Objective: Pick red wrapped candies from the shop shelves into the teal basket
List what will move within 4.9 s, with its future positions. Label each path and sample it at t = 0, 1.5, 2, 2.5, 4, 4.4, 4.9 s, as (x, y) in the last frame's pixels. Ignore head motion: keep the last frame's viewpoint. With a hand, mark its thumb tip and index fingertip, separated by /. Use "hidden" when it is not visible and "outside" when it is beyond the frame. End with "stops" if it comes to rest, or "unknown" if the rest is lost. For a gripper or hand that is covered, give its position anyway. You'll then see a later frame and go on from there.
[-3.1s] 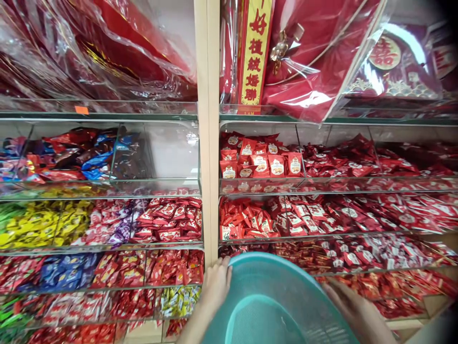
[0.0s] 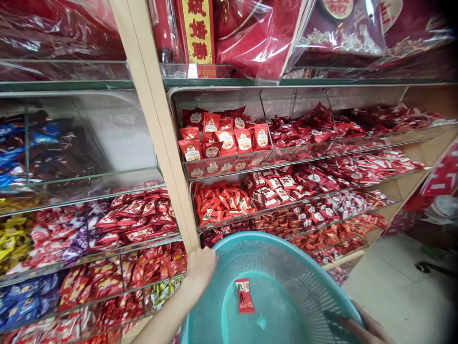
teal plastic basket: (266, 298) (270, 321) (267, 306) (254, 298) (264, 334) (265, 324) (262, 306)
left hand: (216, 255)/(211, 258) (231, 259)/(232, 252) (225, 257)/(225, 250) (222, 262)/(228, 253) stops

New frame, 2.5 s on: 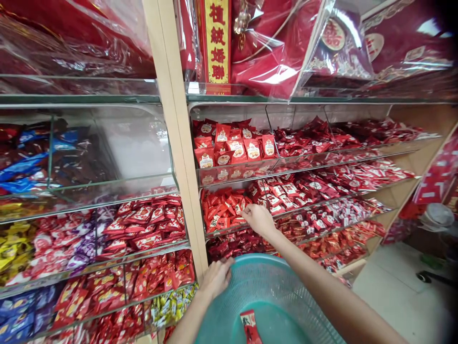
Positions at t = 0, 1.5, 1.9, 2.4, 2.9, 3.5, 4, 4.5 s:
teal plastic basket: (263, 308) outside (277, 336) (273, 316) (274, 311) outside (278, 341) (275, 326)
red wrapped candy: hidden hidden hidden hidden (247, 205) (263, 286) (250, 315) (250, 313)

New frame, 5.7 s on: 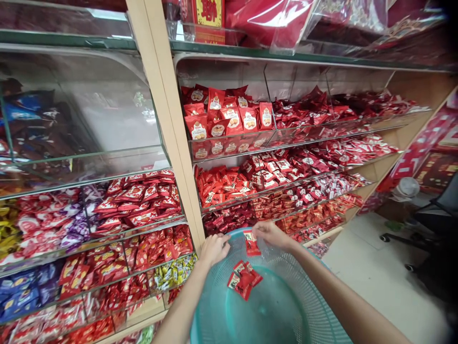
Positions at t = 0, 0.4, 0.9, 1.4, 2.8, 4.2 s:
teal plastic basket: (266, 294) (266, 293) (264, 284) (266, 281) (267, 288) (273, 290)
red wrapped candy: (251, 243) (258, 269) stops
red wrapped candy: hidden hidden hidden (233, 193) (253, 264) (251, 261)
right hand: (253, 231)/(255, 236) (257, 258)/(260, 262) (244, 220)/(246, 226) (238, 194)/(237, 191) (249, 249)/(258, 258) (255, 179)/(253, 184)

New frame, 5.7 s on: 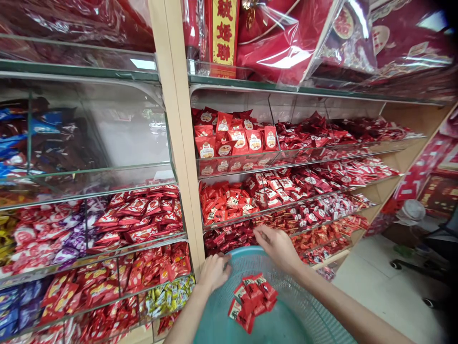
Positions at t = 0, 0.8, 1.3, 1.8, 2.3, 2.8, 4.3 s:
teal plastic basket: (270, 304) (270, 304) (274, 323) (272, 312) (269, 306) (267, 306) (272, 314)
red wrapped candy: hidden (246, 191) (249, 283) hidden hidden hidden hidden
red wrapped candy: hidden hidden hidden hidden (229, 198) (225, 200) (243, 294)
right hand: (257, 232)/(255, 235) (252, 187)/(248, 189) (244, 270)/(249, 277) unknown

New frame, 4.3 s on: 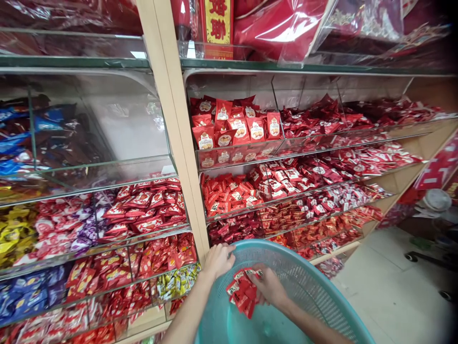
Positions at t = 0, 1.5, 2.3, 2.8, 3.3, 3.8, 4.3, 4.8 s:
teal plastic basket: (275, 301) (272, 288) (283, 309) (278, 306) (276, 296) (276, 286) (275, 294) (276, 307)
red wrapped candy: hidden hidden (236, 197) (253, 263) (250, 266) hidden hidden hidden
red wrapped candy: hidden hidden hidden hidden hidden (237, 195) (250, 218) (257, 264)

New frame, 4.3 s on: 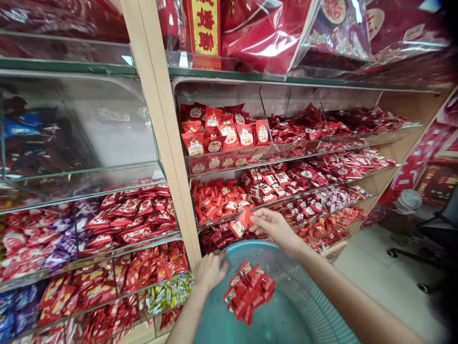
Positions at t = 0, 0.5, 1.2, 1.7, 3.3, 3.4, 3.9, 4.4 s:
teal plastic basket: (268, 301) (269, 315) (269, 310) (269, 301) (269, 309) stops
red wrapped candy: (241, 224) (249, 270) (238, 277) hidden hidden hidden hidden hidden
right hand: (251, 218)/(253, 220) (257, 264)/(258, 260) (244, 294)/(242, 280) (244, 212)/(241, 211) unknown

